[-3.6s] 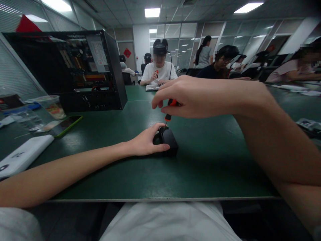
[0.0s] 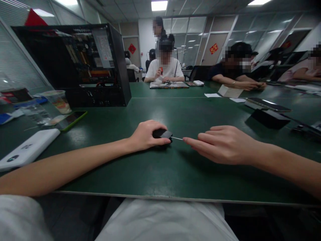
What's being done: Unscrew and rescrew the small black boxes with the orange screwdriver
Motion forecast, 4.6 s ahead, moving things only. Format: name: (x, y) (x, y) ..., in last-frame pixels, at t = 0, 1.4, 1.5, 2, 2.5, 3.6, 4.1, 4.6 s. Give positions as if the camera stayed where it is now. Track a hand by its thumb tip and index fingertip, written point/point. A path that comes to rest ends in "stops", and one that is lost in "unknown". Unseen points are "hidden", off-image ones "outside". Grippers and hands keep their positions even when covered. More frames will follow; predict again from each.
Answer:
orange and black screwdriver: (184, 139) (188, 137) (187, 137) (186, 137) (187, 138) (190, 136) (192, 131) (188, 131)
small black box with green circuit board: (162, 138) (161, 137) (159, 137) (164, 137) (167, 138) (170, 139) (167, 141) (167, 141)
flat black box lid: (163, 133) (161, 132) (159, 132) (165, 131) (167, 132) (170, 133) (162, 126) (158, 125)
left hand: (171, 142)/(167, 132) (154, 138)/(157, 127) (151, 139)/(154, 130) (157, 140)/(159, 130) (160, 141)/(161, 131) (162, 142)/(163, 131) (155, 122)/(155, 130) (154, 120)/(152, 127)
right hand: (195, 146)/(185, 140) (192, 142)/(183, 135) (191, 142)/(182, 135) (189, 141)/(181, 135) (187, 141)/(183, 135) (193, 140)/(191, 136) (195, 136)/(192, 132) (191, 134)/(189, 131)

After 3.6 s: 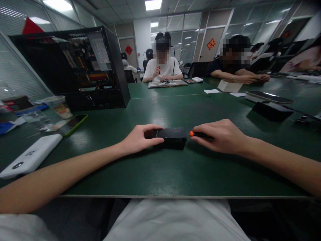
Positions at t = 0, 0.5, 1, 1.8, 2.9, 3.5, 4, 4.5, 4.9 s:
small black box with green circuit board: (171, 138) (169, 140) (169, 140) (169, 140) hidden (315, 128) (313, 131) stops
flat black box lid: (171, 133) (162, 126) (158, 125) (155, 130) (162, 135) (166, 140) (172, 160) (222, 126) outside
left hand: (164, 142)/(164, 131) (155, 122)/(156, 130) (154, 121)/(153, 127) (154, 134)/(157, 132) (158, 141)/(163, 132) (160, 141)/(160, 140) (164, 155)/(174, 156) (164, 147)/(169, 145) (164, 146)/(167, 148)
right hand: (194, 138)/(192, 134) (196, 134)/(193, 130) (192, 132)/(190, 129) (176, 149)/(171, 130) unknown

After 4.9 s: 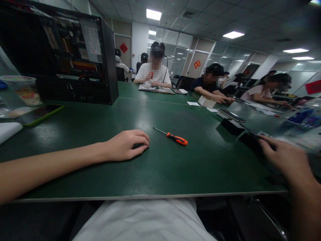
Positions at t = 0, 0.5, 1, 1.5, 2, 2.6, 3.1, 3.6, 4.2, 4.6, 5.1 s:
orange and black screwdriver: (171, 136) (171, 136) (171, 136) (171, 136) (171, 136) (171, 136) (171, 136) (171, 136) (167, 130) (169, 133) (172, 134)
flat black box lid: (263, 139) (254, 140) (251, 140) (250, 141) (247, 142) (247, 139) stops
small black box: (232, 127) (232, 127) (232, 127) (232, 127) (232, 127) (230, 128) (187, 119) (158, 138) (155, 139) (155, 138) (157, 140)
left hand: (146, 148)/(149, 150) (146, 148)/(149, 150) (146, 149)/(149, 152) (146, 149)/(149, 151) (146, 149)/(150, 152) (146, 149)/(149, 151) (146, 142)/(150, 119) (147, 142)/(151, 129) (147, 139)/(148, 131) (146, 144)/(149, 132) (146, 145)/(155, 131)
right hand: (259, 139)/(262, 138) (254, 141)/(254, 138) (252, 136)/(256, 139) (245, 134)/(245, 134) (246, 133)/(245, 135) (225, 125)/(234, 126) (189, 122)/(191, 117) (166, 149)/(161, 132) (169, 134)/(168, 134) (165, 138)/(164, 135) (164, 139)/(164, 140)

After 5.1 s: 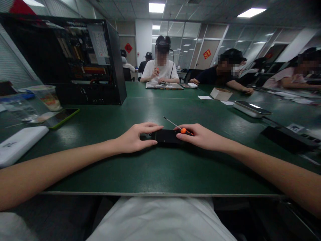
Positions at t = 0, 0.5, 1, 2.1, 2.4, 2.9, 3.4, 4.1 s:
orange and black screwdriver: (183, 131) (184, 129) (184, 129) (188, 108) (177, 106) (176, 106) (178, 105) (172, 106)
left hand: (157, 143)/(166, 128) (157, 142)/(164, 127) (158, 143)/(165, 129) (157, 136)/(158, 128) stops
right hand: (175, 136)/(174, 136) (175, 135)/(177, 139) (177, 134)/(177, 131) (193, 99)/(193, 88) (176, 95)/(174, 89) (175, 94)/(174, 89) (176, 93)/(178, 89) (171, 101)/(161, 100)

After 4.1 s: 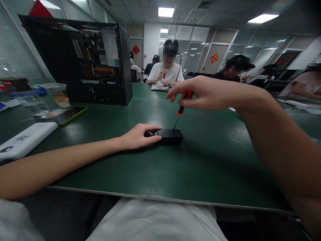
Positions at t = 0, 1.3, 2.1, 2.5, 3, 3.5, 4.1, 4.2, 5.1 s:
orange and black screwdriver: (181, 110) (180, 115) (176, 116) (176, 119) (179, 119) (177, 116) (178, 117) (180, 118) (201, 119)
right hand: (179, 105)/(168, 103) (181, 116)/(177, 110) (172, 113)/(167, 114) (171, 112)/(165, 115) (171, 109)/(176, 110) (170, 112)/(168, 104) (176, 115)/(170, 110) (180, 115)/(175, 113) (204, 116)/(199, 118)

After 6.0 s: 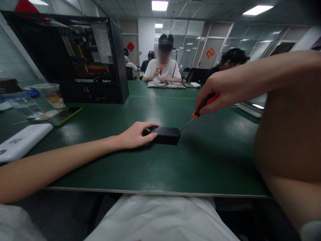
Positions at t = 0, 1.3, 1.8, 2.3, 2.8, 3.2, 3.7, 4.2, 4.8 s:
orange and black screwdriver: (197, 114) (199, 124) (196, 132) (196, 132) (194, 130) (189, 133) (191, 131) (188, 134) (186, 136)
small black box: (167, 135) (160, 135) (160, 135) (158, 134) (156, 133) (156, 132) (155, 132) (158, 134) (159, 133)
right hand: (200, 110)/(195, 112) (200, 128)/(200, 125) (195, 133)/(198, 138) (197, 134)/(198, 132) (191, 134)/(198, 134) (185, 133)/(191, 142) (188, 133)/(198, 135) (183, 138)/(188, 140) (184, 141)/(183, 137)

